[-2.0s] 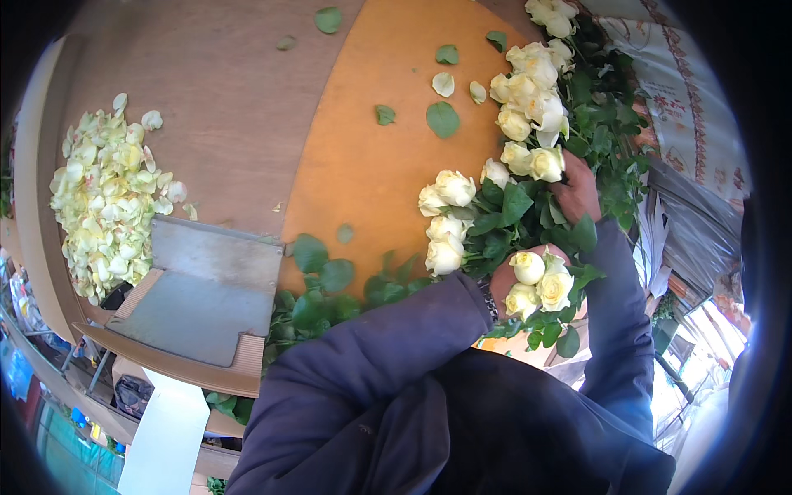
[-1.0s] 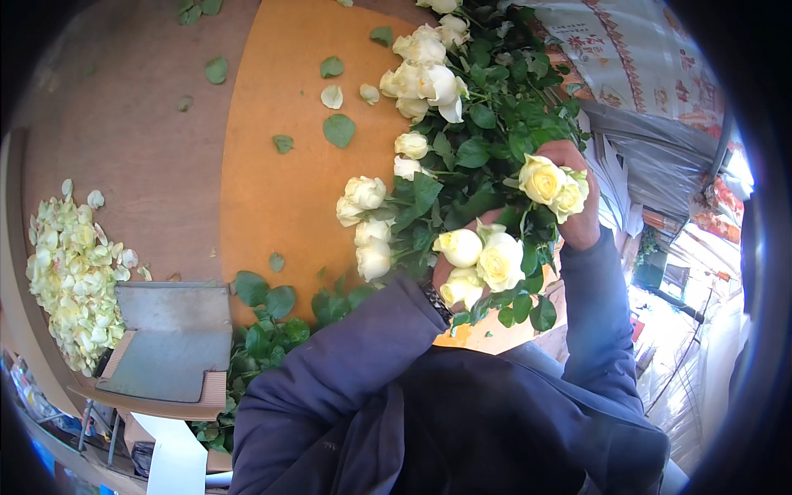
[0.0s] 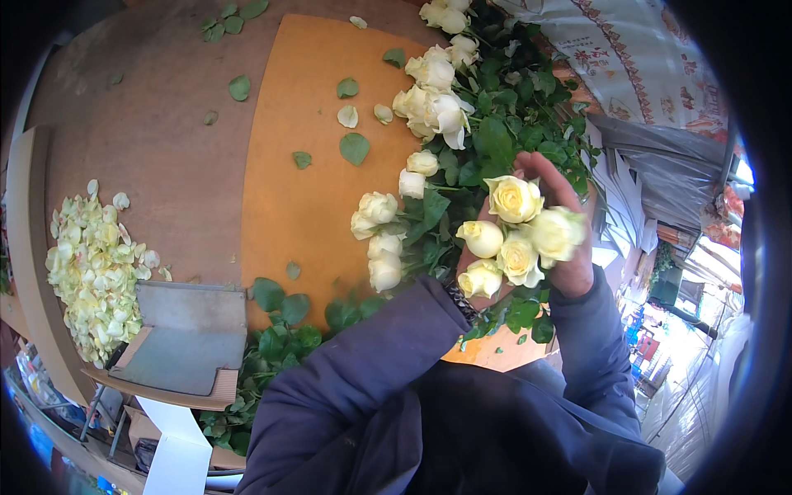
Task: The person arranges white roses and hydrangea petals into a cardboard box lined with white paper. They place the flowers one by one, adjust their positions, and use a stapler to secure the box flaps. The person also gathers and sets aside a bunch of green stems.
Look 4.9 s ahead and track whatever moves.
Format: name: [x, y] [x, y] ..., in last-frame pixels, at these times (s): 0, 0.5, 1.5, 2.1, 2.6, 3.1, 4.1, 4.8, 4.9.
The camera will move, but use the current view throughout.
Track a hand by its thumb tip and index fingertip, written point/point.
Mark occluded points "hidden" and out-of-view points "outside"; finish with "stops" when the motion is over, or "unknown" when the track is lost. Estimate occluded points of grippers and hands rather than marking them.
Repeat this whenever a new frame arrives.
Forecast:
bunch of cream roses: [510, 241] [508, 245] [507, 293] [503, 308] [507, 302] [504, 302] [517, 257] [524, 259] [525, 254]
pair of pale yellow roses: [535, 217] [535, 236] [534, 292] [529, 311] [533, 304] [532, 305] [542, 252] stops
small pale yellow rose: hidden hidden hidden hidden [435, 145] [508, 133] [556, 207] [578, 224] [571, 214]
left hand: [510, 216]/[528, 189] [501, 209]/[516, 201] [520, 285]/[520, 271] [520, 299]/[521, 285] [519, 292]/[519, 280] [521, 295]/[522, 279] [536, 254]/[507, 166] [548, 251]/[544, 190] [546, 242]/[544, 195]
right hand: [525, 219]/[532, 157] [562, 192]/[550, 152] [507, 187]/[496, 157] [514, 160]/[509, 140] [489, 161]/[472, 143] [516, 150]/[516, 134] [552, 200]/[559, 179] [560, 214]/[568, 196] [555, 211]/[563, 195]

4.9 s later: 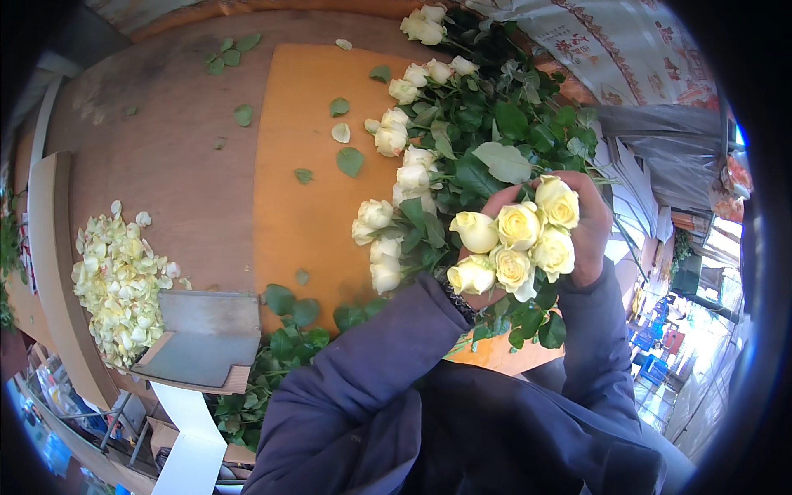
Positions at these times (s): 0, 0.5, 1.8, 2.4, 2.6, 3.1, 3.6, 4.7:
bunch of cream roses: [514, 245] [517, 246] [503, 278] [496, 283] [495, 281] [499, 268] [483, 263] [487, 273]
bunch of open white roses: [424, 25] [424, 25] [424, 25] [424, 25] [424, 25] [424, 25] [441, 32] [531, 100]
pair of pale yellow roses: [536, 239] [539, 246] [524, 283] [517, 289] [516, 285] [521, 277] [507, 277] [508, 289]
small pale yellow rose: [557, 202] [554, 209] [539, 261] [533, 268] [532, 262] [535, 254] [522, 257] [527, 270]
large cream rose: hidden hidden [463, 112] [506, 161] [529, 176] [491, 223] [474, 228] [477, 235]
left hand: [531, 231]/[529, 186] [542, 242]/[540, 189] [515, 265]/[529, 226] [515, 271]/[525, 230] [513, 249]/[525, 219] [493, 227]/[523, 208] [472, 232]/[509, 224] [477, 217]/[517, 223]
right hand: [541, 201]/[547, 183] [539, 210]/[544, 195] [495, 156]/[480, 105] [517, 184]/[512, 163] [527, 196]/[526, 179] [538, 112]/[514, 79] [488, 66]/[489, 49] [550, 126]/[566, 102]

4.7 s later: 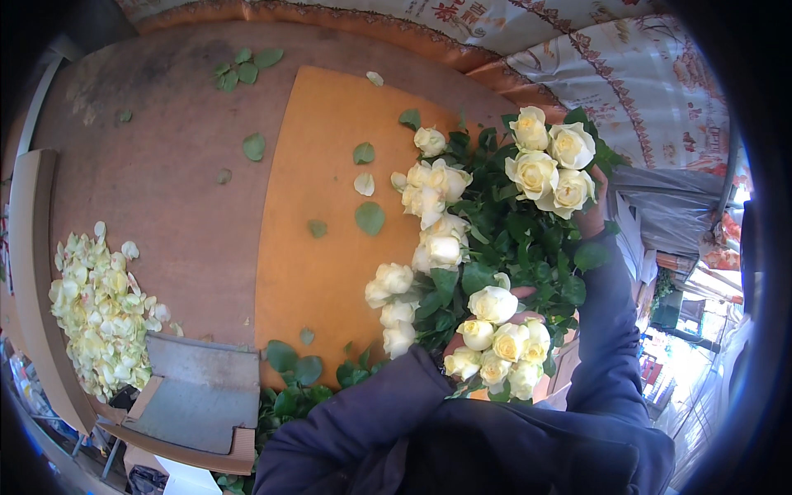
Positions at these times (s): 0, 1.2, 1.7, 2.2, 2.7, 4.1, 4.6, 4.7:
bunch of cream roses: [499, 343] [504, 339] [505, 342] [504, 340] [506, 341] [505, 337] [515, 352] [517, 353]
bunch of open white roses: [551, 161] [468, 197] hidden hidden hidden [440, 138] [542, 180] [561, 191]
pair of pale yellow roses: [517, 359] [524, 357] [524, 360] [523, 358] [524, 358] [523, 353] [530, 370] [531, 373]
small pale yellow rose: [537, 342] [542, 338] [544, 342] [543, 339] [543, 340] [540, 333] [549, 353] [551, 356]
large cream rose: [493, 304] [500, 301] [500, 302] [501, 300] [500, 301] [498, 299] [526, 314] [533, 318]
cream rosebud on leafy stem: [530, 129] [454, 171] [588, 151] [421, 100] stops
left hand: [496, 289]/[531, 294] [505, 309]/[533, 287] [498, 290]/[533, 289] [502, 298]/[532, 288] [499, 293]/[530, 287] [501, 309]/[528, 289] [511, 321]/[535, 310] [518, 327]/[538, 313]
right hand: [563, 187]/[582, 164] [506, 201]/[490, 162] [574, 165]/[583, 146] [557, 180]/[559, 158] [531, 189]/[524, 165] [465, 167]/[461, 142] [537, 205]/[542, 172] [554, 206]/[559, 167]

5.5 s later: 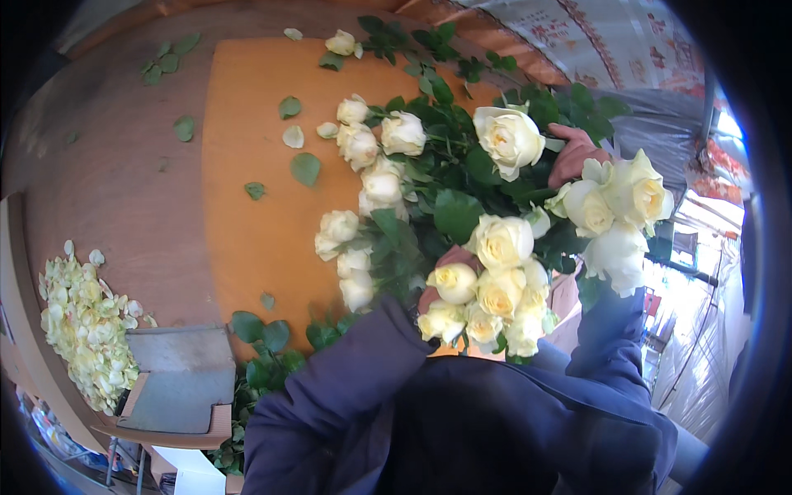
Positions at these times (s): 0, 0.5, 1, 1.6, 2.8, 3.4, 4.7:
bunch of cream roses: [489, 287] [491, 284] [499, 274] [492, 253] [477, 279] [460, 238] [420, 218]
bunch of open white roses: [606, 210] [585, 249] [574, 231] [557, 235] [562, 200] [567, 234] [623, 198]
pair of pale yellow roses: [512, 312] [515, 307] [522, 294] [518, 267] [505, 267] [491, 219] hidden
small pale yellow rose: [533, 285] [536, 286] [542, 279] [532, 246] hidden hidden hidden
large cream rose: [501, 241] [499, 234] [501, 221] [484, 201] [503, 152] [537, 186] [614, 136]
left hand: [486, 284]/[498, 252] [483, 280]/[500, 253] [481, 269]/[507, 247] [463, 257]/[505, 246] [496, 273]/[505, 241] [484, 261]/[492, 238] [469, 253]/[472, 224]
right hand: [564, 175]/[554, 168] [561, 226]/[545, 183] [563, 244]/[579, 177] [553, 254]/[551, 189] [584, 186]/[558, 161] [563, 211]/[554, 162] [627, 175]/[609, 128]

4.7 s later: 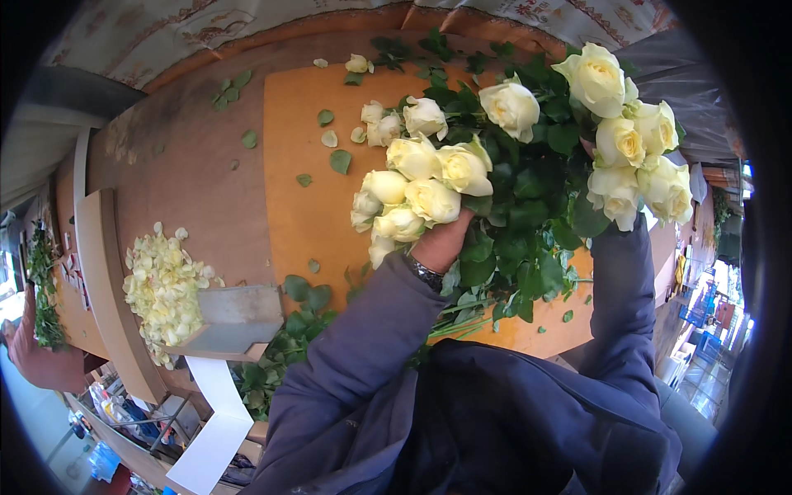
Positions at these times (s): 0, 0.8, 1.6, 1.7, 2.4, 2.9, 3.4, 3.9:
bunch of cream roses: [427, 188] [457, 193] [469, 175] [458, 167] [478, 139] [458, 142] [418, 177] [404, 188]
bunch of open white roses: [625, 142] [575, 185] [588, 157] [591, 159] [600, 150] [641, 142] [538, 125] [541, 109]
large cream rose: [594, 80] [494, 145] [535, 117] [540, 121] [558, 104] [606, 89] [479, 86] [482, 69]
left hand: [475, 216]/[475, 190] [478, 239]/[481, 202] [499, 203]/[501, 177] [499, 185]/[501, 159] [515, 177]/[515, 151] [502, 168]/[502, 136] [452, 190]/[453, 181] [446, 188]/[441, 180]
right hand: [615, 113]/[593, 76] [556, 135]/[536, 100] [580, 126]/[565, 97] [579, 130]/[566, 102] [593, 151]/[585, 120] [618, 139]/[600, 113] [561, 118]/[537, 103] [578, 121]/[556, 95]

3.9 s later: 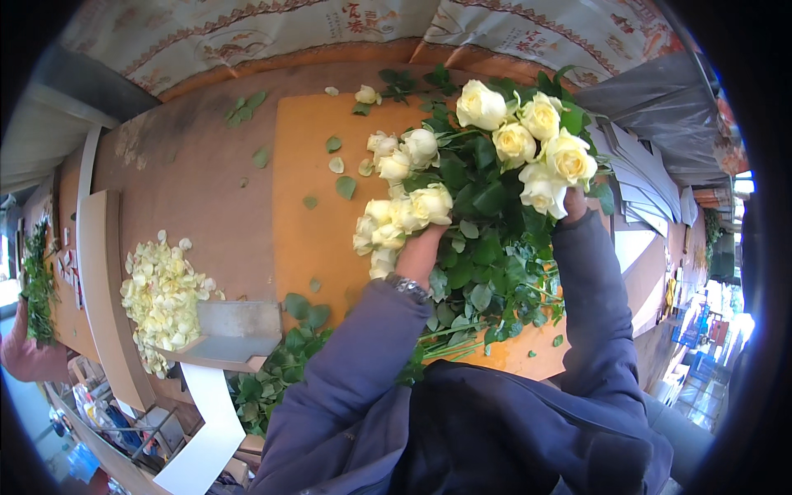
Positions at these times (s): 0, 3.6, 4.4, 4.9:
bunch of cream roses: [408, 213] [377, 239] stops
bunch of open white roses: [535, 142] hidden hidden [475, 488]
left hand: [444, 215]/[439, 209] [584, 428]/[584, 424] [587, 308]/[609, 272] outside

